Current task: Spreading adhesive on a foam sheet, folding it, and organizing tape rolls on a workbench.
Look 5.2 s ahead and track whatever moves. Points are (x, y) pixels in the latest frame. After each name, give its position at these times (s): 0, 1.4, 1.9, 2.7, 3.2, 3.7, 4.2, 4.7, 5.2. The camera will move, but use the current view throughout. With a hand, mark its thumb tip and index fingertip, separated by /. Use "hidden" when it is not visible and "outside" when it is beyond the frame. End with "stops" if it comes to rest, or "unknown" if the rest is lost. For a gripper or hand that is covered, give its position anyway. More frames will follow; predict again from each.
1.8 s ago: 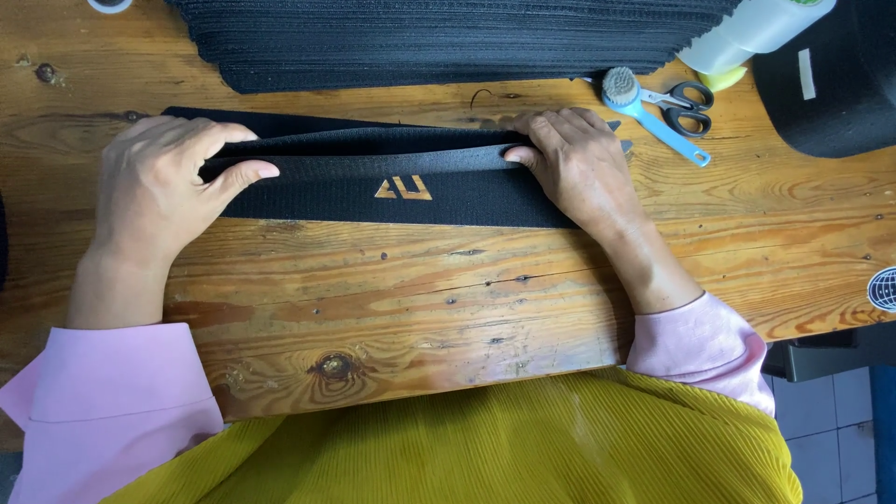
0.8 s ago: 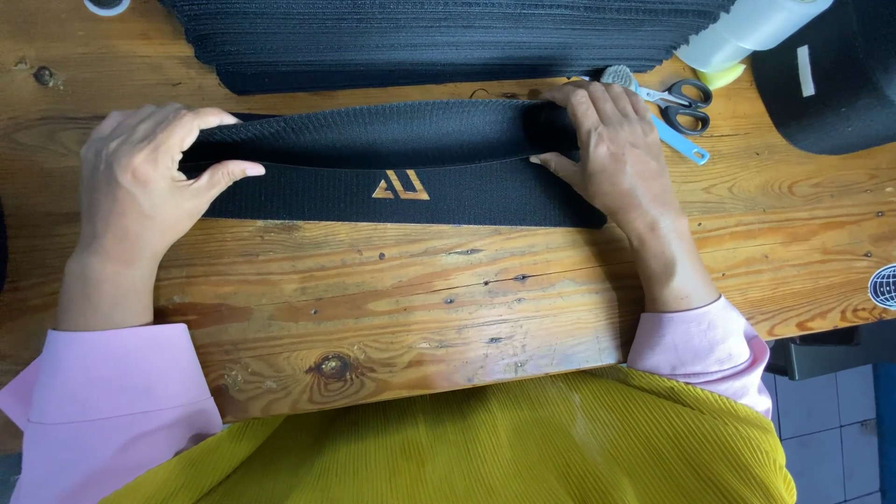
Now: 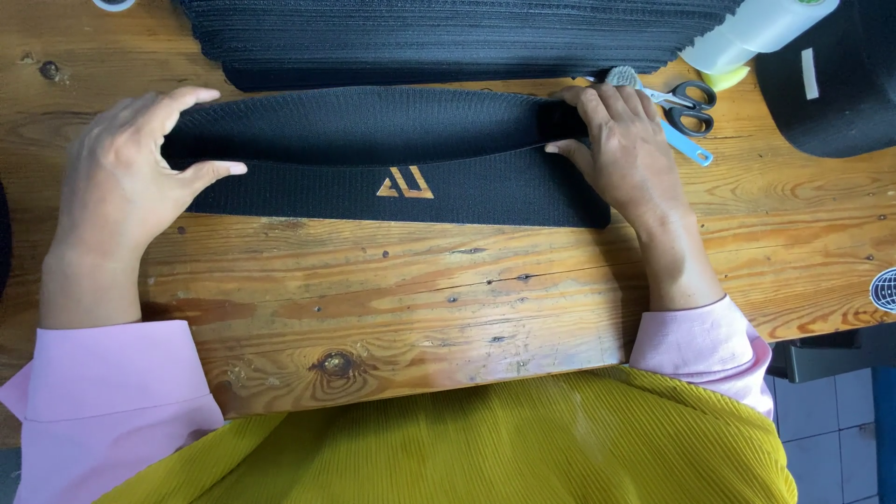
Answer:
left hand: (241, 168)/(207, 97) (235, 147)/(207, 112) (234, 152)/(214, 120) (236, 154)/(210, 118) (232, 151)/(211, 127) (232, 147)/(210, 125) (218, 132)/(219, 125) (218, 131)/(217, 121) (223, 135)/(210, 120)
right hand: (546, 147)/(563, 99) (558, 144)/(589, 107) (556, 145)/(585, 112) (557, 144)/(583, 111) (563, 132)/(582, 118) (567, 128)/(584, 120) (572, 120)/(587, 119) (571, 121)/(584, 119) (567, 128)/(590, 108)

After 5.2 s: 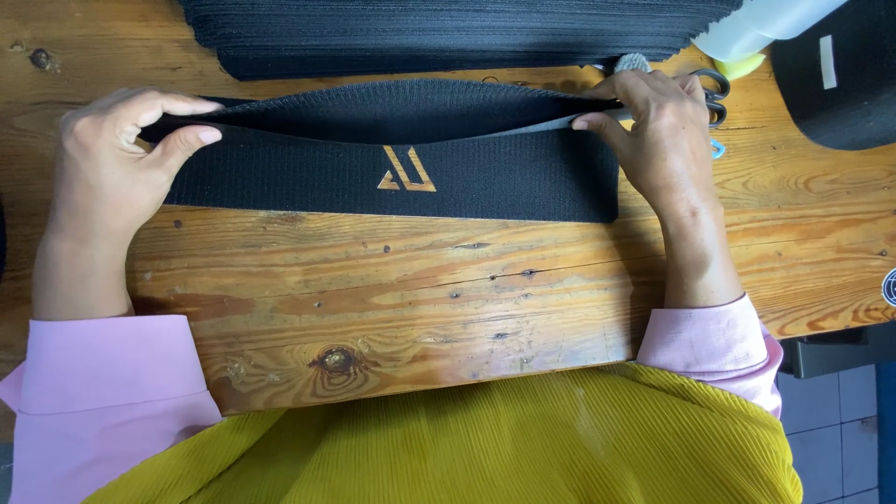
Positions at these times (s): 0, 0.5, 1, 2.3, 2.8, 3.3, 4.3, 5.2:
plain black foam strip: (388, 115) (392, 118) (392, 117) (383, 85) (407, 121) (420, 111) (398, 110) (402, 92)
left hand: (217, 127)/(204, 111) (218, 136)/(202, 103) (217, 125)/(203, 111) (163, 150)/(125, 42) (171, 109)/(149, 37) (183, 130)/(178, 92) (153, 104)/(120, 66) (141, 97)/(122, 94)
right hand: (573, 120)/(598, 99) (572, 136)/(592, 77) (575, 121)/(593, 109) (641, 62)/(691, 7) (646, 66)/(674, 15) (664, 68)/(688, 53) (653, 95)/(670, 69) (650, 80)/(666, 65)

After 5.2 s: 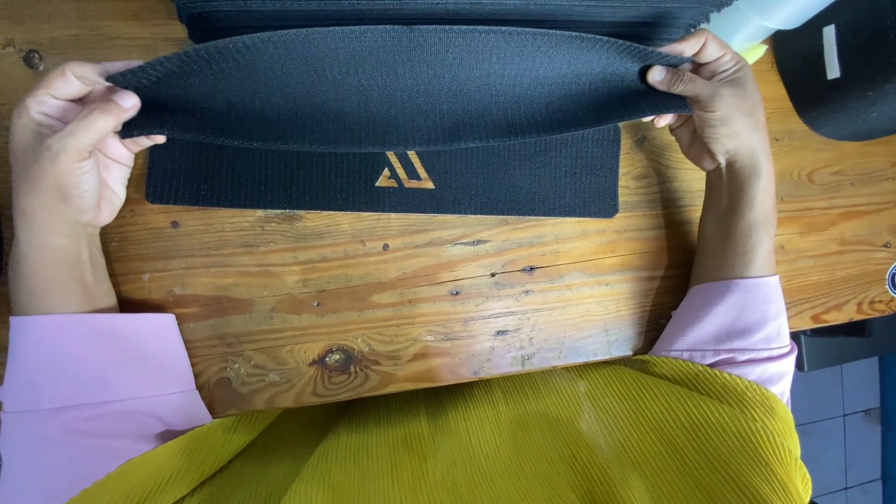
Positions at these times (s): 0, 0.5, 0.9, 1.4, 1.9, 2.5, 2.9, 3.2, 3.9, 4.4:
plain black foam strip: (399, 90) (413, 91) (413, 93) (393, 110) (385, 113) (385, 113) (385, 122) (388, 112) (398, 121) (413, 126)
left hand: (136, 98)/(116, 95) (202, 140)/(156, 79) (198, 119)/(171, 84) (168, 93)/(151, 81) (154, 91)/(143, 79) (156, 84)/(141, 76) (176, 91)/(162, 83) (196, 112)/(183, 86) (269, 174)/(222, 79) (352, 162)/(343, 102)
right hand: (650, 73)/(665, 58) (661, 70)/(678, 55) (656, 76)/(674, 60) (630, 92)/(645, 57) (590, 185)/(591, 55) (595, 159)/(596, 67) (551, 187)/(558, 73) (565, 137)/(576, 87) (563, 119)/(569, 93) (562, 130)/(568, 88)

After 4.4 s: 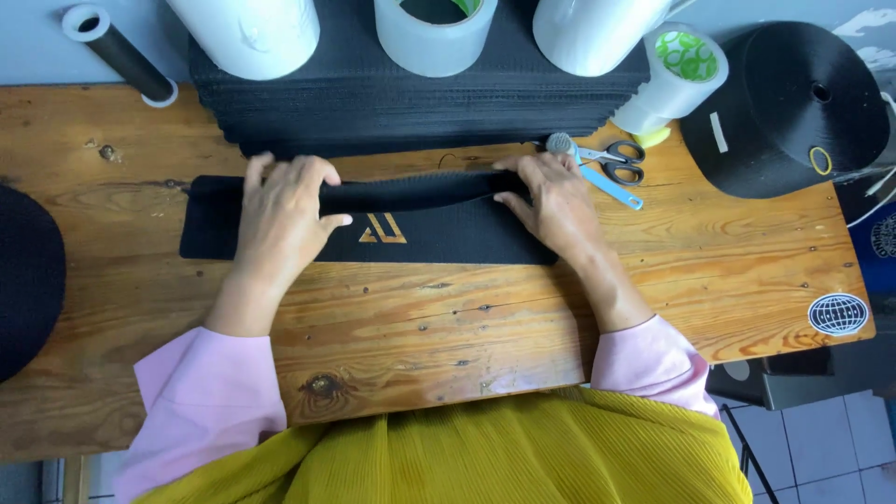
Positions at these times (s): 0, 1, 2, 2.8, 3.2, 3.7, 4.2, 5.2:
plain black foam strip: (385, 196) (376, 202) (379, 177) (385, 171) stops
smaller white plastic film roll: (595, 31) (595, 31) (595, 31) outside outside (600, 167) (552, 294) (587, 278)
left hand: (339, 223)/(332, 180) (363, 220)/(361, 198) (350, 192)/(351, 167) (355, 187)/(349, 163) stops
right hand: (501, 196)/(500, 167) (482, 213)/(477, 169) (482, 206)/(497, 129) (576, 18)/outside (583, 33)/outside (602, 235)/(646, 157) (580, 350)/(570, 299) (516, 349)/(475, 270)

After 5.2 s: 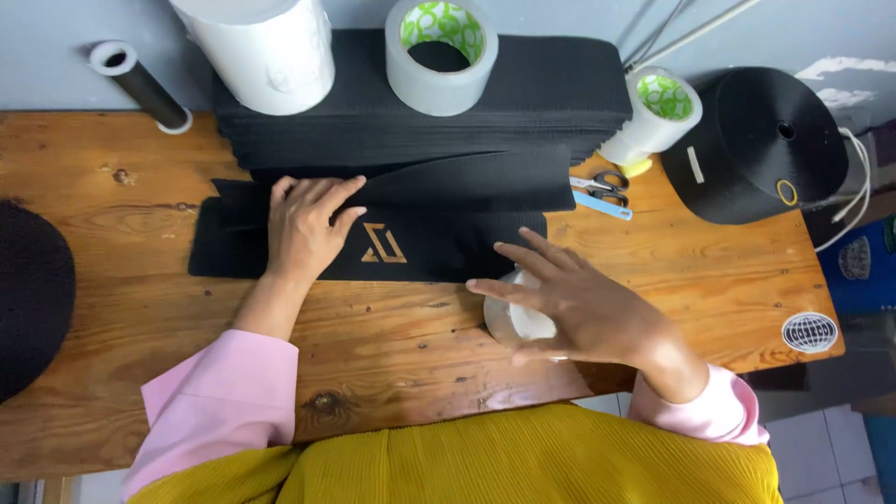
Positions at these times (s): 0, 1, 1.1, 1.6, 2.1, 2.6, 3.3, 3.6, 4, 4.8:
plain black foam strip: (392, 189) (390, 191) (389, 191) (391, 191) (392, 188) (387, 189) (244, 202) (481, 204) (461, 210) (412, 195)
clear tape roll with green core: (441, 55) (441, 55) (440, 55) (472, 284) (435, 323) stops
larger white plastic film roll: (262, 49) (262, 49) (262, 49) (262, 49) (262, 49) (251, 26) (296, 130) (354, 339) (367, 354) (367, 354)
right hand: (514, 361)/(475, 287) (483, 117)/(480, 49) (468, 107)/(467, 51) (514, 305)/(503, 286) (479, 267)/(457, 241) (256, 107)/outside (305, 219)/(297, 125) (374, 419)/(336, 345) (407, 412)/(358, 336) (456, 148)/(422, 81)

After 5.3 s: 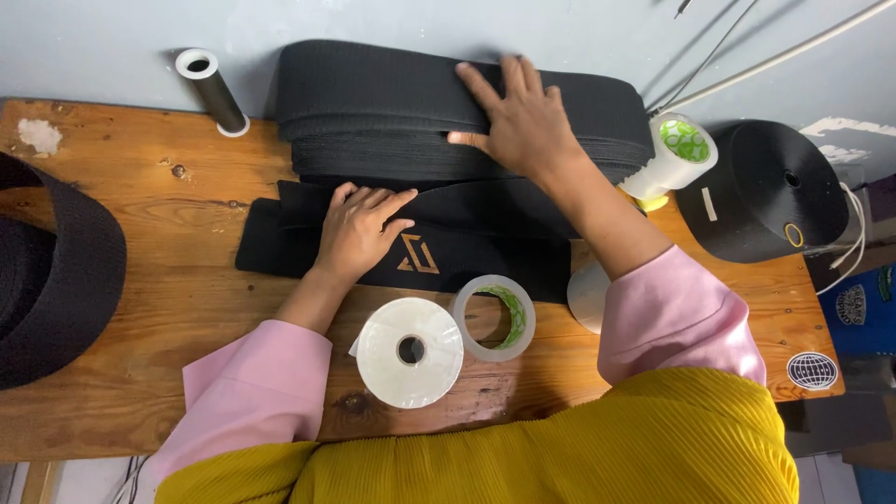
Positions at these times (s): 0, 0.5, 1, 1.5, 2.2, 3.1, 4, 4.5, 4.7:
plain black foam strip: (441, 206) (441, 205) (437, 205) (436, 194) (456, 187) (497, 184) (468, 108) (470, 85) (471, 87)
stack of black foam strips: (455, 115) (455, 116) (473, 109) stops
left hand: (410, 220)/(413, 192) (411, 219)/(414, 192) (404, 220)/(408, 193) (385, 216)/(387, 178) (381, 218)/(389, 177) (302, 175)/(254, 132) (287, 64)/(266, 21) (317, 63)/(315, 32) (314, 69)/(313, 42)
right hand: (449, 137)/(462, 63) (425, 137)/(412, 84) (540, 250)/(533, 209) (555, 262)/(563, 195) (635, 255)/(614, 203) (681, 211)/(700, 187) (681, 129)/(680, 117) (656, 131)/(657, 115) (651, 133)/(651, 116)

